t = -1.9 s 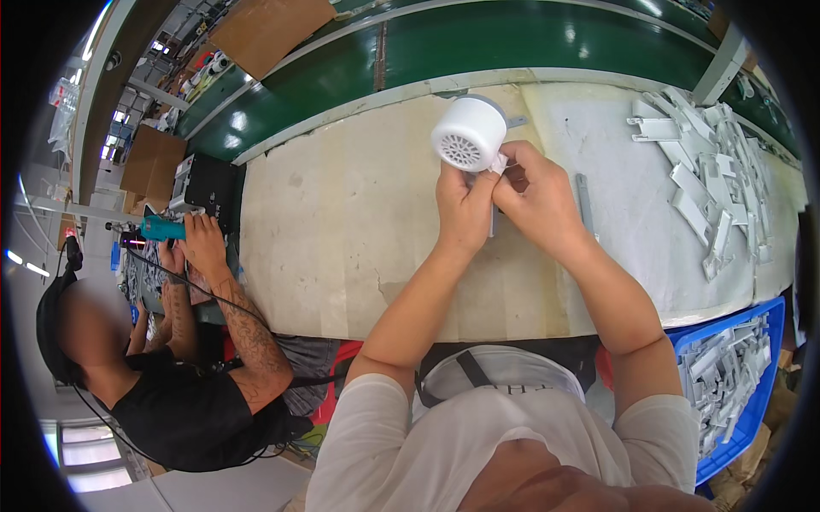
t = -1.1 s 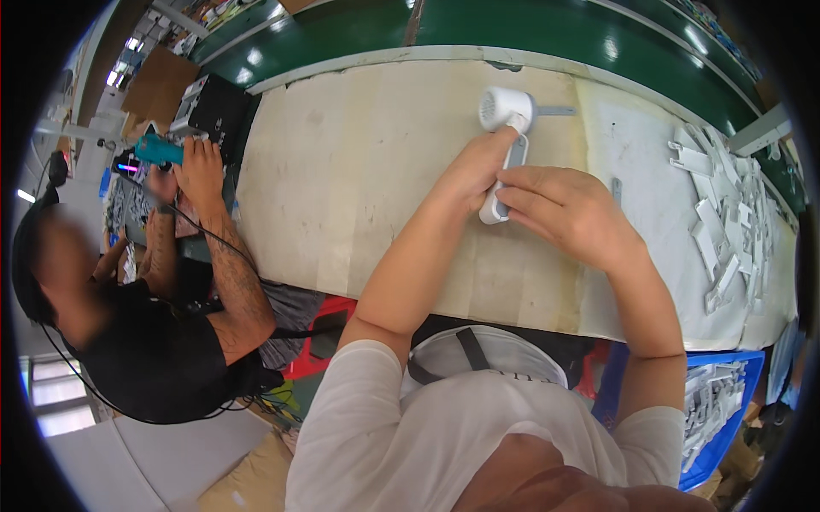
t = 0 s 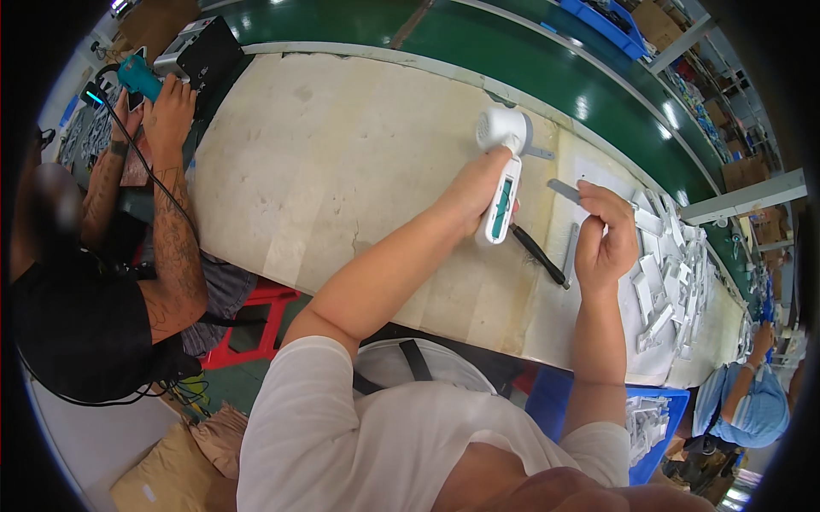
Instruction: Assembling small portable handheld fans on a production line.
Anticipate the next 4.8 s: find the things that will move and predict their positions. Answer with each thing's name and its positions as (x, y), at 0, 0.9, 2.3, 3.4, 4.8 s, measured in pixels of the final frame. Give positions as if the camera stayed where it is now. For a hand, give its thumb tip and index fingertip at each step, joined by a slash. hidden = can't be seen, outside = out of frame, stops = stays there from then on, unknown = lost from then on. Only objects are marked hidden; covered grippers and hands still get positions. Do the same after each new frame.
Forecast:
white handheld fan: (505, 160) (453, 128) (417, 123) (424, 132) (464, 161)
grey plastic trim strip: (566, 192) (559, 189) (559, 189) (559, 189) (513, 181)
left hand: (507, 146)/(520, 168) (455, 118)/(473, 124) (414, 100)/(435, 114) (430, 111)/(443, 133) (474, 145)/(479, 155)
right hand: (596, 210)/(589, 199) (498, 211)/(506, 184) (454, 200)/(477, 178) (463, 231)/(482, 218) (522, 209)/(519, 183)

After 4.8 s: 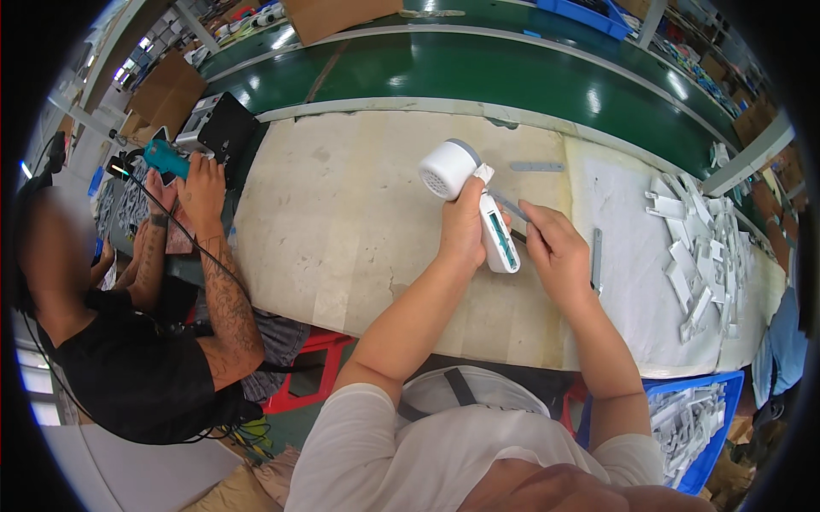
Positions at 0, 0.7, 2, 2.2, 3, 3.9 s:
white handheld fan: (474, 195) (474, 192) (466, 195) (455, 192) (468, 204) (454, 203)
grey plastic trim strip: (512, 209) (498, 217) (490, 222) (477, 224) (518, 249) (516, 243)
left hand: (479, 178)/(488, 185) (473, 167)/(486, 182) (484, 178)/(483, 181) (470, 176)/(475, 182) (502, 203)/(501, 194) (479, 190)/(483, 189)
right hand: (535, 229)/(527, 206) (522, 253)/(506, 234) (510, 253)/(513, 228) (504, 263)/(501, 238) (507, 248)/(498, 223) (494, 256)/(485, 238)

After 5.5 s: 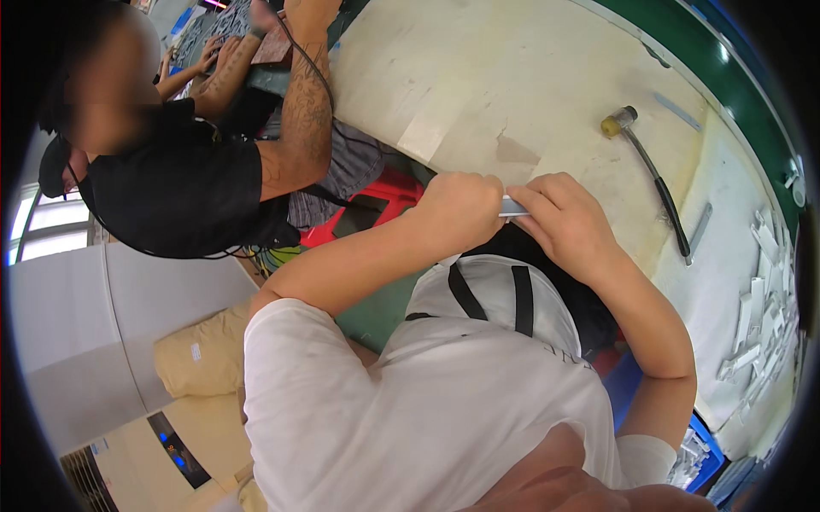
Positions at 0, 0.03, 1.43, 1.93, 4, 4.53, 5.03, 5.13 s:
white handheld fan: (502, 210) (500, 210) (432, 210) (433, 214) (552, 135) (588, 145) (589, 104) (589, 102)
grey plastic trim strip: (510, 206) (508, 206) (454, 181) (455, 186) hidden hidden (563, 120) (561, 116)
mallet with yellow tip and black handle: (655, 177) (655, 177) (639, 158) (501, 194) (617, 134) (656, 138) stops
left hand: (494, 214)/(480, 202) (491, 213)/(477, 203) (439, 206)/(426, 201) (444, 205)/(436, 202) (514, 96)/(524, 86) (550, 136)/(585, 118) (574, 134)/(575, 100) (576, 130)/(574, 109)
right hand: (526, 222)/(518, 194) (524, 221)/(516, 194) (653, 188)/(657, 149) (557, 225)/(543, 189) (632, 178)/(634, 162) (657, 175)/(654, 166) stops

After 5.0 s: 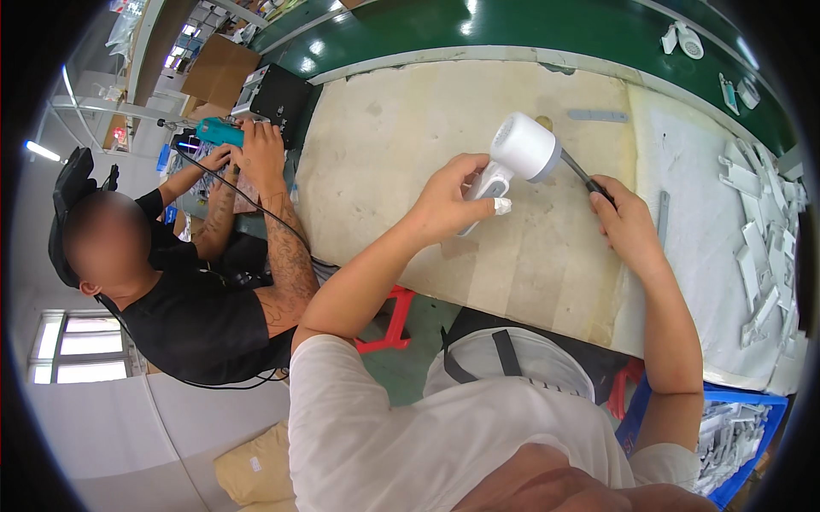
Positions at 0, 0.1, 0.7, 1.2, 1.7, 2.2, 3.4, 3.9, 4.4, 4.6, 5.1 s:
white handheld fan: (506, 166) (505, 166) (483, 171) (489, 174) (488, 173) (487, 179) (437, 131) (438, 129) (439, 144) stops
grey plastic trim strip: (488, 195) (485, 193) (464, 194) (465, 201) (469, 196) (468, 202) hidden hidden hidden hidden hidden
mallet with yellow tip and black handle: (577, 168) (576, 166) (524, 191) (511, 203) (504, 193) (584, 149) (583, 158) stops
left hand: (501, 205)/(495, 168) (499, 202)/(497, 176) (472, 205)/(461, 178) (474, 207)/(467, 185) (474, 206)/(468, 183) (478, 228)/(448, 175) (442, 160)/(415, 135) (436, 154)/(413, 142) (426, 153)/(421, 141) stops
right hand: (597, 196)/(595, 185) (597, 195)/(594, 182) (569, 235)/(553, 200) (565, 242)/(545, 208) (559, 232)/(541, 197) (613, 198)/(603, 164) (612, 210)/(607, 167) stops

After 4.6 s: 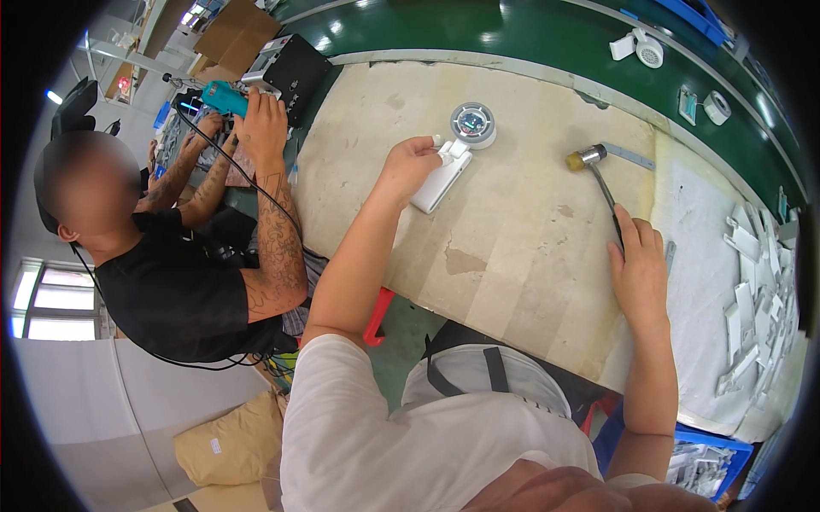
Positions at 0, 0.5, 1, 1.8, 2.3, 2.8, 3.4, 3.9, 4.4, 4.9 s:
white handheld fan: (457, 148) (457, 148) (457, 148) (419, 114) (335, 114) (261, 158) stops
white handheld fan: (638, 47) (638, 47) (638, 47) (638, 47) (591, 22) (631, 63) (604, 218) (620, 213) (679, 237) (664, 281)
left hand: (445, 158)/(437, 143) (444, 158)/(435, 143) (443, 160)/(434, 143) (412, 141)/(396, 119) (329, 131)/(318, 109) (486, 91)/(513, 94) (576, 185)/(600, 201) (584, 234)/(583, 223) (572, 249)/(567, 227) (560, 278)/(563, 257)
right hand: (618, 249)/(622, 207) (618, 249)/(624, 208) (617, 249)/(622, 207) (625, 200)/(623, 159) (598, 42)/(611, 25) (601, 98)/(572, 72) (655, 225)/(655, 191) (653, 235)/(640, 213) (625, 272)/(622, 224) (608, 280)/(595, 237)

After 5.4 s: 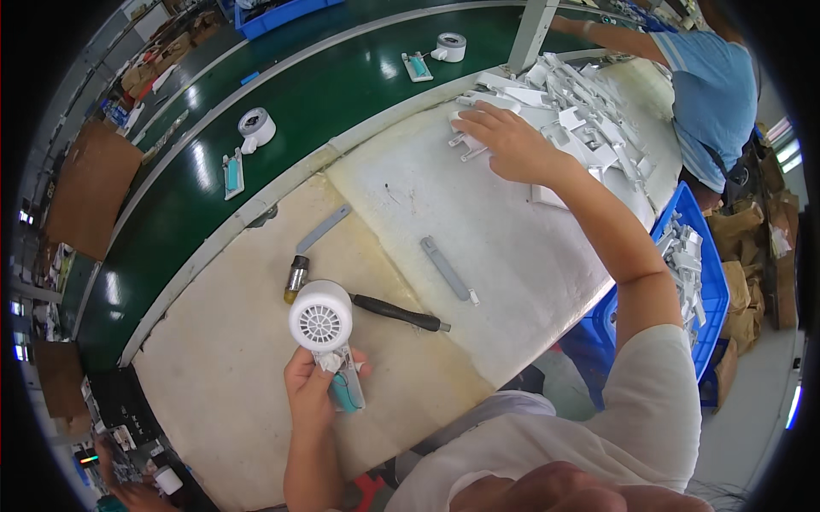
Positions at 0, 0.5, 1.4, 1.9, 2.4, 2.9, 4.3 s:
white handheld fan: (328, 343) (323, 370) (288, 465) (263, 496) (181, 421) (149, 403) (172, 456)
white plastic handle cover: (474, 136) (466, 192) (331, 451) (316, 440) (246, 392) hidden (186, 472)
white handheld fan: (247, 146) (247, 146) (247, 146) (247, 146) (247, 146) (192, 202) (376, 413)
left hand: (332, 355)/(339, 339) (292, 335)/(287, 308) (312, 348)/(297, 314) (281, 384)/(259, 351) (216, 366)/(198, 348) (175, 405)/(150, 403) (335, 364)/(349, 345)
right hand: (487, 144)/(458, 126) (428, 209)/(416, 151) (364, 356)/(317, 341) (362, 358)/(348, 306) (314, 356)/(310, 332) (222, 183)/(193, 166) (438, 340)/(376, 291)

